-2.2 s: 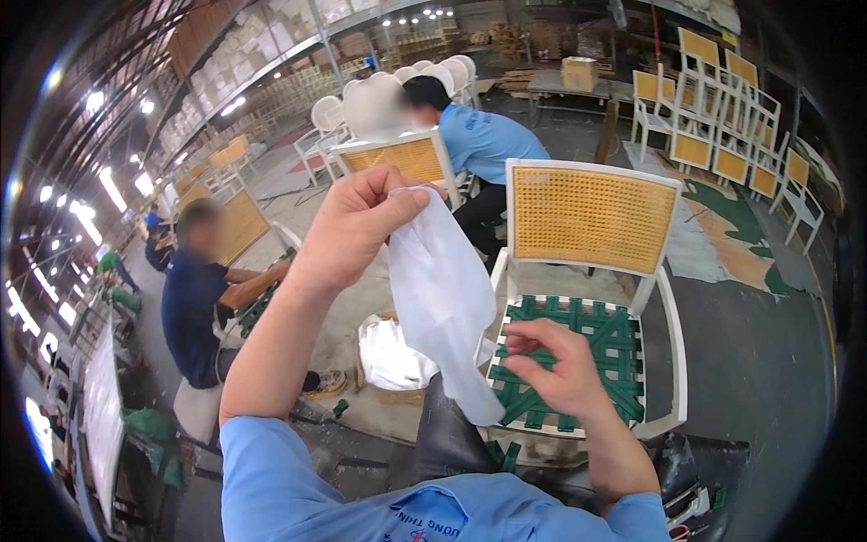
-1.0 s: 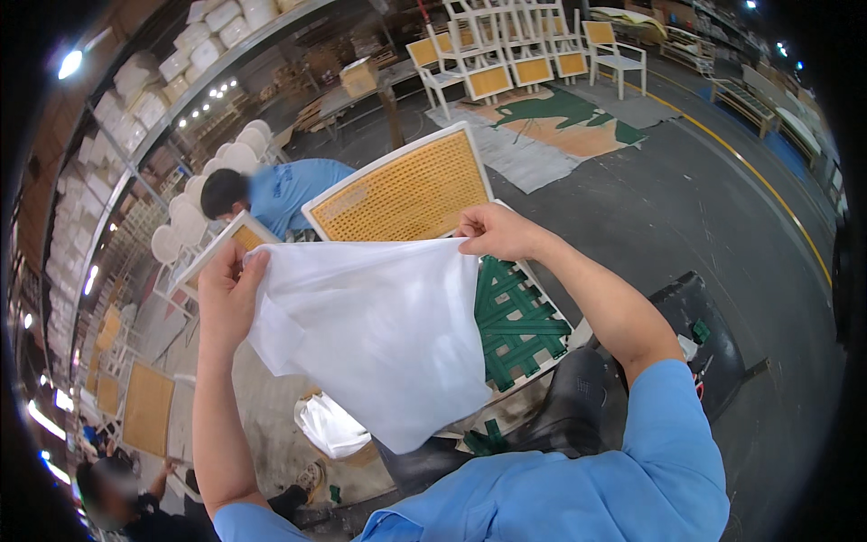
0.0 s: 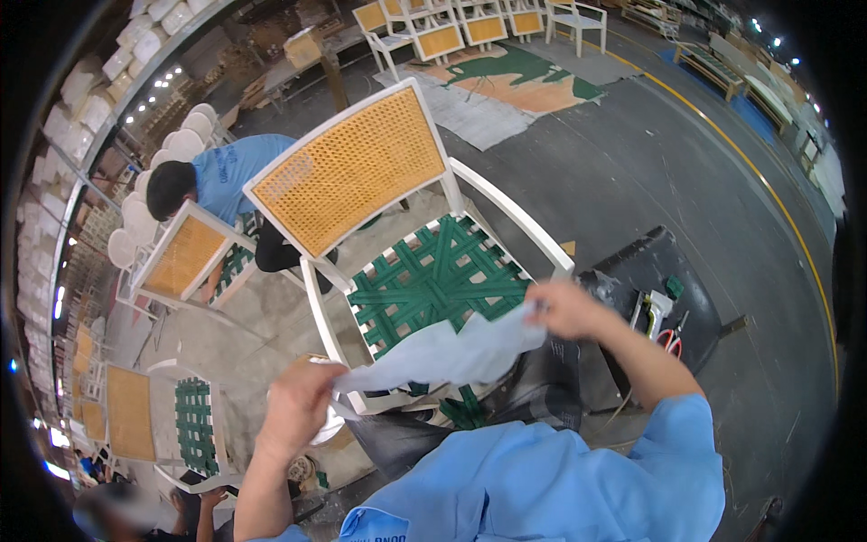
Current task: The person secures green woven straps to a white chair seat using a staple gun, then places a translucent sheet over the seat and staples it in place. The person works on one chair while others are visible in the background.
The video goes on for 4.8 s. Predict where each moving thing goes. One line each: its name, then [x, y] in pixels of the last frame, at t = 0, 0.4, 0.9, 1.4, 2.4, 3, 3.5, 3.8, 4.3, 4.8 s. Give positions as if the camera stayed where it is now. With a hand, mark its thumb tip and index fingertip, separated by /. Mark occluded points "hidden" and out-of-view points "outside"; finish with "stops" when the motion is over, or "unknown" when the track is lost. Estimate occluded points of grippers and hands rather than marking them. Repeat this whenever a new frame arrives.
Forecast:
translucent white fabric sheet: [444, 352] [430, 297] [426, 265] [419, 274] [422, 290] [427, 299] [433, 294] [432, 300] [427, 310] [427, 318]
white armchair with cane back and green straps: [404, 247] [404, 247] [404, 247] [404, 247] [404, 247] [404, 247] [404, 247] [393, 243] [396, 263] [403, 268]
left hand: [330, 384]/[338, 368] [305, 306]/[309, 297] [314, 304]/[318, 294] [324, 282]/[326, 271] [418, 360]/[409, 353] [408, 392]/[408, 389] [362, 372]/[346, 354] [363, 390]/[332, 370] [344, 387]/[315, 360] [331, 393]/[307, 363]
right hand: [526, 322]/[527, 309] [524, 203]/[522, 199] [491, 168]/[495, 163] [438, 174]/[442, 172] [517, 305]/[509, 298] [518, 326]/[515, 321] [552, 241]/[557, 231] [533, 248]/[546, 236] [529, 266]/[543, 256] [541, 279]/[544, 284]

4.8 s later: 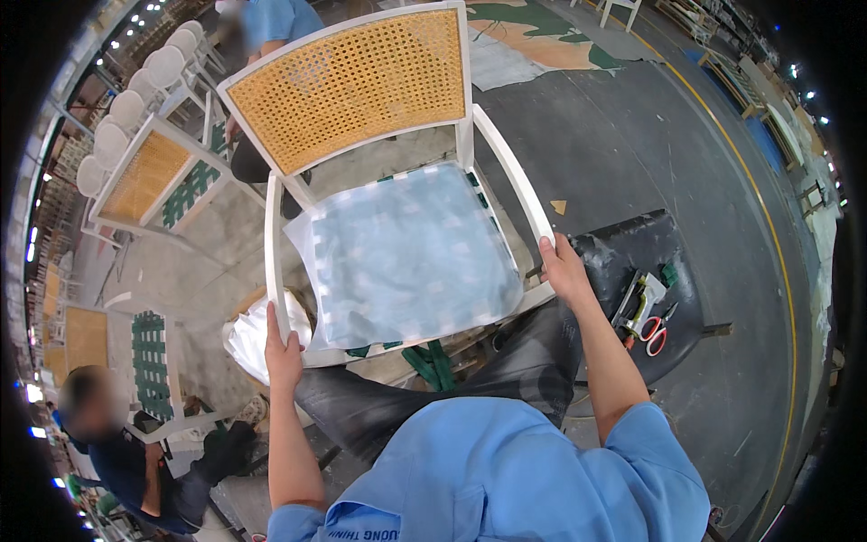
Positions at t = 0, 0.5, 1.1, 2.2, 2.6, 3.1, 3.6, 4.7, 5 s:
translucent white fabric sheet: [409, 257] [410, 257] [421, 250] [421, 246] [415, 246] [420, 238] [425, 239] [417, 240] [417, 241]
left hand: [290, 334]/[265, 299] [317, 324]/[304, 296] [432, 185]/[428, 173] [452, 164]/[452, 156] [457, 201]/[452, 185] [463, 195]/[456, 176] [467, 192]/[461, 173] stops
right hand: [543, 234]/[542, 239] [504, 273]/[518, 281] [506, 292]/[509, 282] [506, 304]/[506, 295] [505, 307]/[508, 295] [512, 301]/[514, 293] stops

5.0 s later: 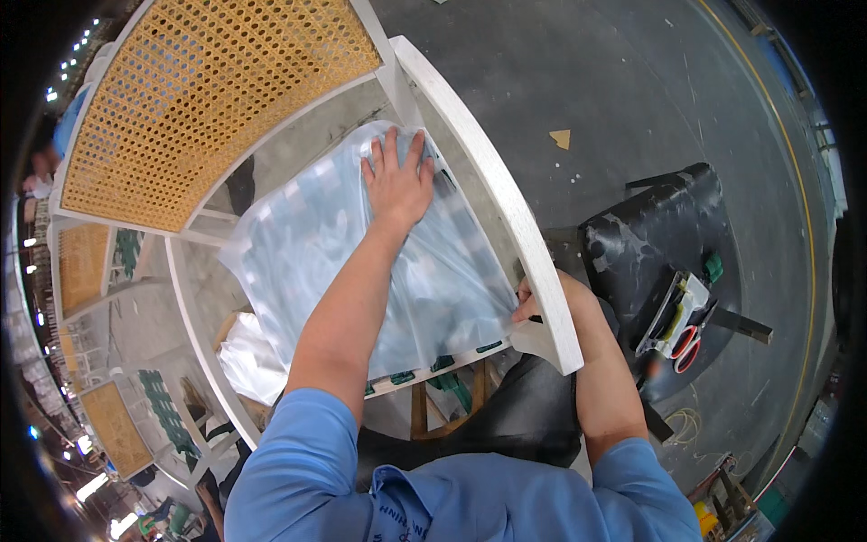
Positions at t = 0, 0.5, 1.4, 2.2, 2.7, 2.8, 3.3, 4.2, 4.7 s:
pneumatic staple gun: [676, 310] [676, 310] [671, 314] [678, 304] [573, 126] [543, 114] [452, 122] stops
right hand: [517, 326]/[515, 297] [515, 320]/[528, 305] [679, 289]/[683, 293] [684, 312]/[703, 312] [566, 134]/[572, 105] [524, 131]/[524, 107] [470, 143]/[443, 115] [465, 139]/[434, 110] [468, 140]/[429, 113]

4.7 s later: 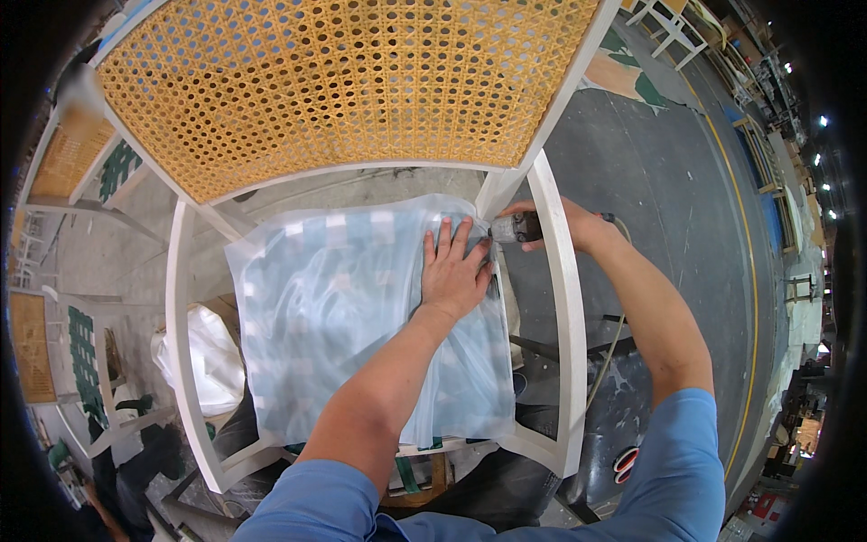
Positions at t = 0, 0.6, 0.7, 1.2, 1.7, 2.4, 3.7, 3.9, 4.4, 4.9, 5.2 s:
translucent white fabric sheet: [366, 322] [371, 321] [381, 318] [378, 321] [381, 324] [380, 324] [380, 332] [372, 337] stops
pneumatic staple gun: [519, 228] [506, 226] [520, 228] [515, 221] [518, 253] [517, 258] [524, 292] [517, 294] [522, 304] [527, 327] [525, 332]
left hand: [490, 265]/[486, 240] [481, 264]/[474, 236] [488, 281]/[484, 249] [499, 325]/[493, 287] [503, 325]/[500, 291] [505, 327]/[502, 292] [497, 368]/[502, 336] [493, 369]/[497, 337] [488, 369]/[494, 339] [496, 388]/[504, 358] [494, 387]/[504, 358]
right hand: [527, 255]/[503, 213] [521, 247]/[490, 216] [525, 241]/[501, 215] [519, 250]/[500, 209] [534, 268]/[516, 244] [536, 277]/[504, 244] [535, 310]/[511, 282] [521, 310]/[503, 285] [539, 323]/[517, 296] [543, 345]/[517, 318] [543, 352]/[512, 324]

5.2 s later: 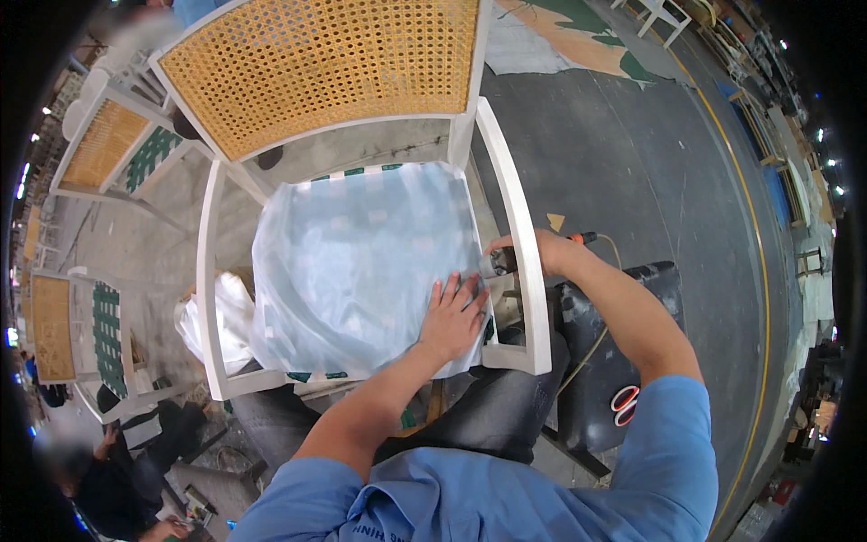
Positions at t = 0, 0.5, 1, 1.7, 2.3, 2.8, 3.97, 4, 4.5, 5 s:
pneumatic staple gun: [503, 262] [499, 256] [488, 253] [492, 252] [498, 253] [500, 288] [510, 292] [511, 291] [499, 278] [506, 290]
left hand: [480, 316]/[486, 288] [444, 366]/[456, 326] [452, 360]/[452, 348] [484, 335]/[483, 328] [471, 336]/[484, 312] [474, 340]/[487, 315] [457, 361]/[483, 330] [457, 359]/[483, 329] [475, 345]/[483, 306] [483, 343]/[486, 315]
right hand: [522, 279]/[491, 255] [497, 241]/[485, 246] [490, 242]/[484, 251] [492, 259]/[488, 253] [504, 266]/[495, 254] [517, 300]/[500, 283] [521, 308]/[490, 282] [522, 304]/[490, 278] [515, 301]/[484, 266] [528, 303]/[492, 283]

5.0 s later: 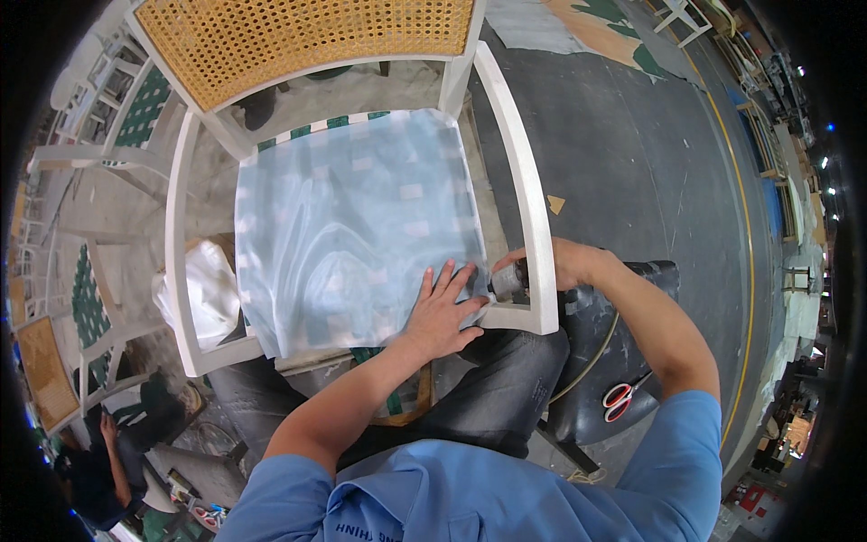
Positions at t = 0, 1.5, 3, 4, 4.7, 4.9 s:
translucent white fabric sheet: [358, 234] [356, 236] [346, 241] [377, 245] [371, 230] [370, 228]
white armchair with cane back and green straps: [344, 138] [344, 138] [341, 138] [329, 163] [322, 152] [322, 152]
pneumatic staple gun: [511, 278] [537, 277] [608, 332] [634, 393] stops
left hand: [481, 332]/[486, 301] [479, 333]/[483, 306] [197, 292]/[207, 289] [241, 340]/[278, 336] [275, 297]/[277, 293] [295, 303]/[290, 292]
right hand: [533, 295]/[496, 269] [537, 289]/[491, 285] [616, 314]/[614, 321] [586, 184]/[594, 170] [385, 334]/[387, 348] [377, 344]/[377, 352]

